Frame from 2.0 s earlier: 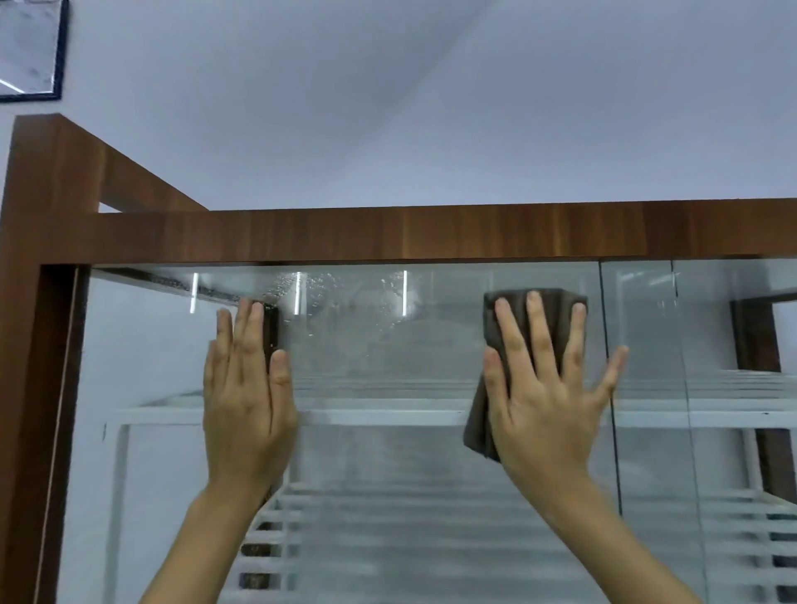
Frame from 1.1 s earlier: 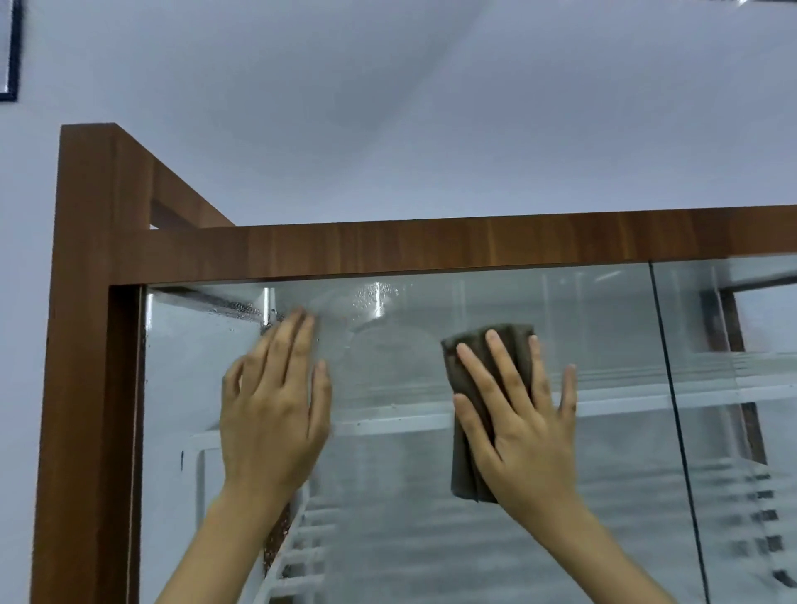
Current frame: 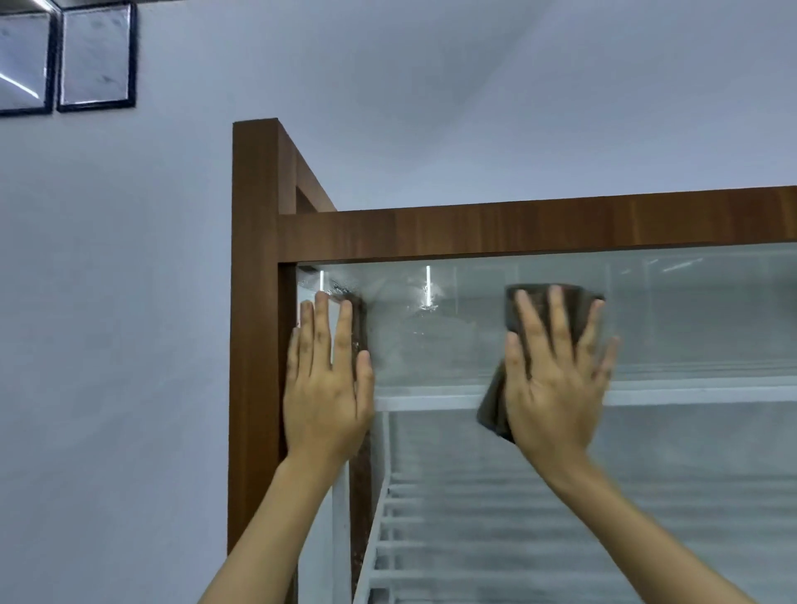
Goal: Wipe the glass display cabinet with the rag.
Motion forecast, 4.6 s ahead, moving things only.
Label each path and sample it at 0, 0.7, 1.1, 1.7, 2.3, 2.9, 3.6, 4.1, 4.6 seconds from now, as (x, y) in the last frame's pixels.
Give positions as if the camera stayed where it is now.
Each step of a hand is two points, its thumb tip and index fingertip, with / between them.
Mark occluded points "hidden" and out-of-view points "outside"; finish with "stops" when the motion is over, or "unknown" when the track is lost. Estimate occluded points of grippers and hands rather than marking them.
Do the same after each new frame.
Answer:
dark gray rag: (542, 352) (408, 325) (401, 349) (348, 316) (354, 395) (358, 509) (461, 468) (555, 546) (665, 542)
left hand: (358, 353)/(338, 303) (292, 351)/(285, 304) (283, 353)/(266, 301) (280, 370)/(267, 319) (273, 422)/(265, 374) (276, 426)/(267, 375) (280, 437)/(283, 390) (415, 481)/(403, 422) (503, 490)/(479, 435)
right hand: (516, 337)/(530, 297) (379, 315)/(386, 279) (371, 340)/(369, 300) (330, 337)/(315, 290) (341, 431)/(318, 386) (360, 526)/(325, 481) (441, 470)/(438, 417) (535, 523)/(526, 471) (633, 531)/(627, 479)

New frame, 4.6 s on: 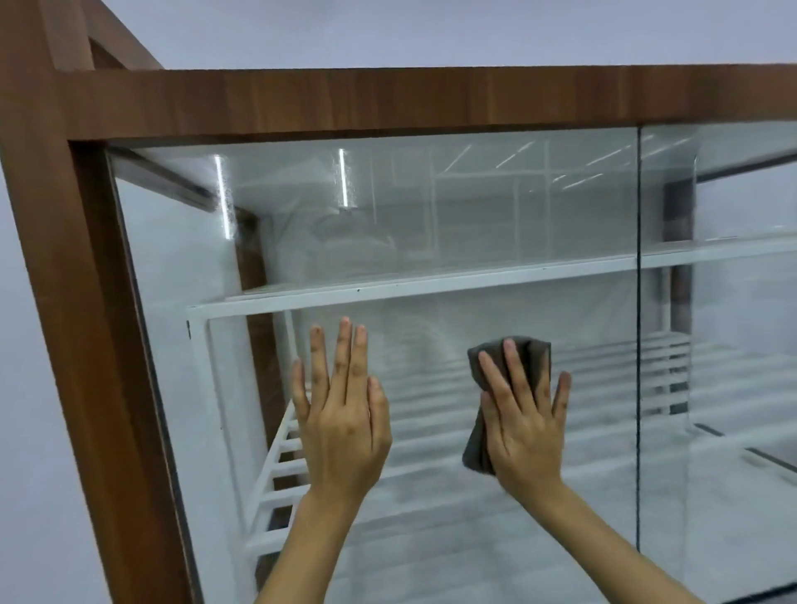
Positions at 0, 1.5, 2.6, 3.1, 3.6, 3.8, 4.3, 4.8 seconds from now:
dark gray rag: (506, 396) (661, 327) (669, 388) (611, 416) (523, 417) (422, 480) (405, 451) (303, 503)
left hand: (368, 374)/(350, 329) (536, 370)/(516, 325) (530, 423)/(508, 383) (437, 469)/(405, 428) (350, 474)/(326, 428) (337, 478)/(312, 432) (309, 492)/(292, 440) (176, 503)/(144, 453)
right hand: (484, 393)/(481, 352) (637, 306)/(646, 271) (652, 381)/(669, 349) (580, 426)/(589, 380) (513, 420)/(518, 373) (421, 499)/(399, 452) (395, 483)/(382, 431) (291, 519)/(281, 465)

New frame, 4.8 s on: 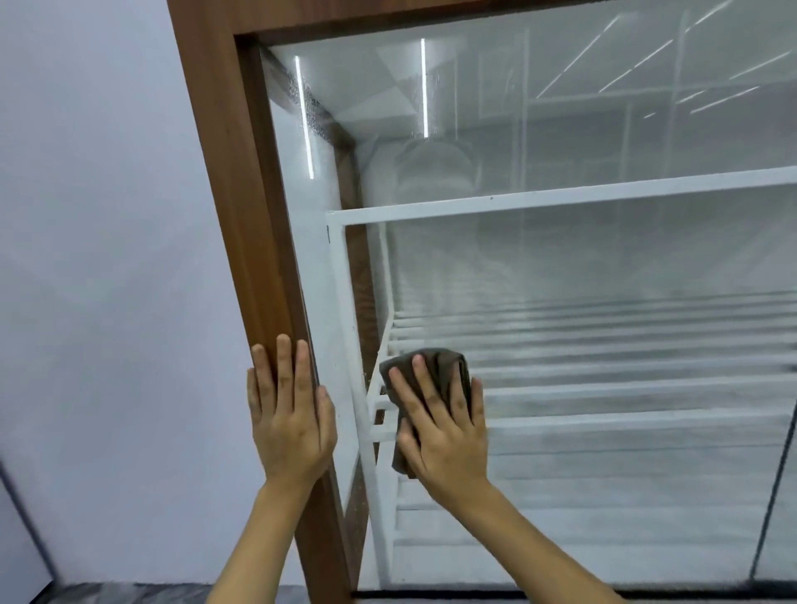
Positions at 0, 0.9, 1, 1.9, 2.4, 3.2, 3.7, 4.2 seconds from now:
dark gray rag: (422, 401) (389, 343) (377, 405) (524, 455) (623, 450) (722, 506) (762, 525) (778, 573)
left hand: (320, 384)/(296, 338) (304, 394)/(295, 352) (304, 395)/(295, 354) (411, 444)/(401, 397) (488, 450)/(475, 404) (645, 476)/(637, 425) (676, 498)/(674, 449) (663, 500)/(664, 455)
right hand: (410, 414)/(404, 365) (382, 358)/(366, 318) (364, 417)/(344, 382) (507, 457)/(502, 415) (604, 445)/(619, 404) (690, 507)/(706, 465) (764, 533)/(760, 490) (748, 582)/(755, 532)

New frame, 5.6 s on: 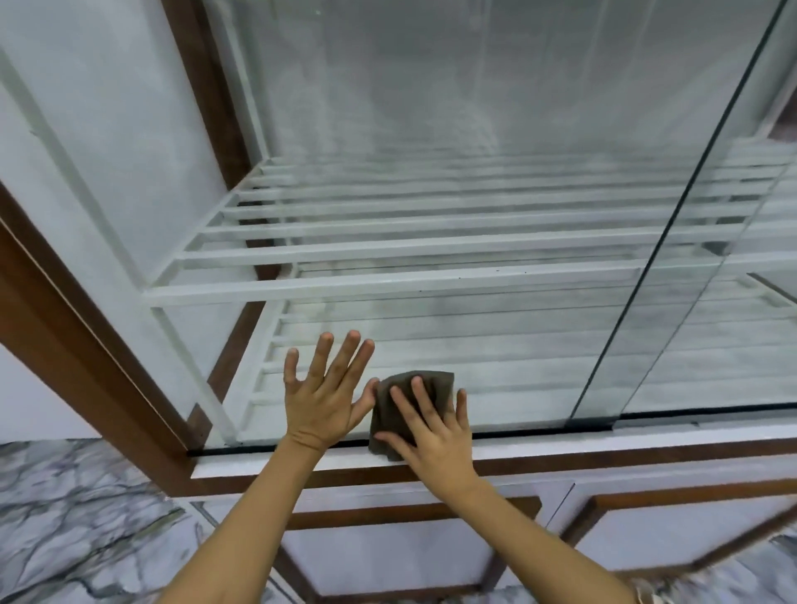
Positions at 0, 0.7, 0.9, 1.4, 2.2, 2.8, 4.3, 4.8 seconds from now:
dark gray rag: (410, 411) (344, 417) (280, 384) (190, 385) (196, 413) (174, 383) (197, 447) (321, 412)
left hand: (375, 377)/(371, 339) (211, 337)/(161, 294) (201, 339)/(162, 294) (124, 365)/(89, 321) (82, 364)/(22, 322) (83, 366)/(31, 321) (83, 355)/(11, 311) (234, 389)/(203, 341)
right hand: (383, 426)/(398, 381) (326, 418)/(337, 375) (247, 410)/(274, 358) (183, 407)/(162, 359) (200, 424)/(166, 391) (175, 396)/(147, 352) (210, 442)/(171, 415) (319, 419)/(310, 382)

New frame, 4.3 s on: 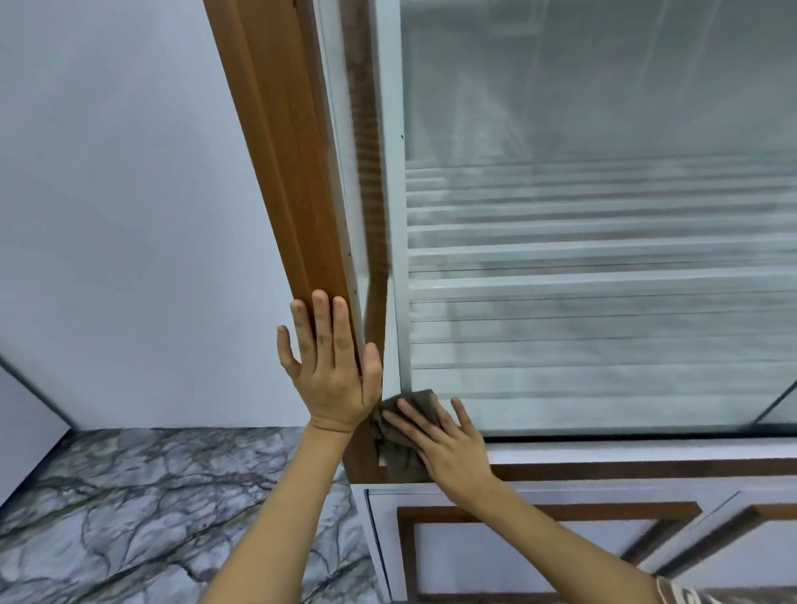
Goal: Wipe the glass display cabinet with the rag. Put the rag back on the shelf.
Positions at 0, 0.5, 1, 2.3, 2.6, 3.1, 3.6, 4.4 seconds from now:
dark gray rag: (408, 432) (529, 403) (669, 400) outside outside outside outside outside
left hand: (364, 339)/(333, 296) (469, 377)/(467, 329) (585, 371)/(591, 323) outside outside outside outside outside
right hand: (409, 429)/(391, 400) (514, 410)/(529, 373) (645, 387)/(705, 355) outside outside outside outside outside

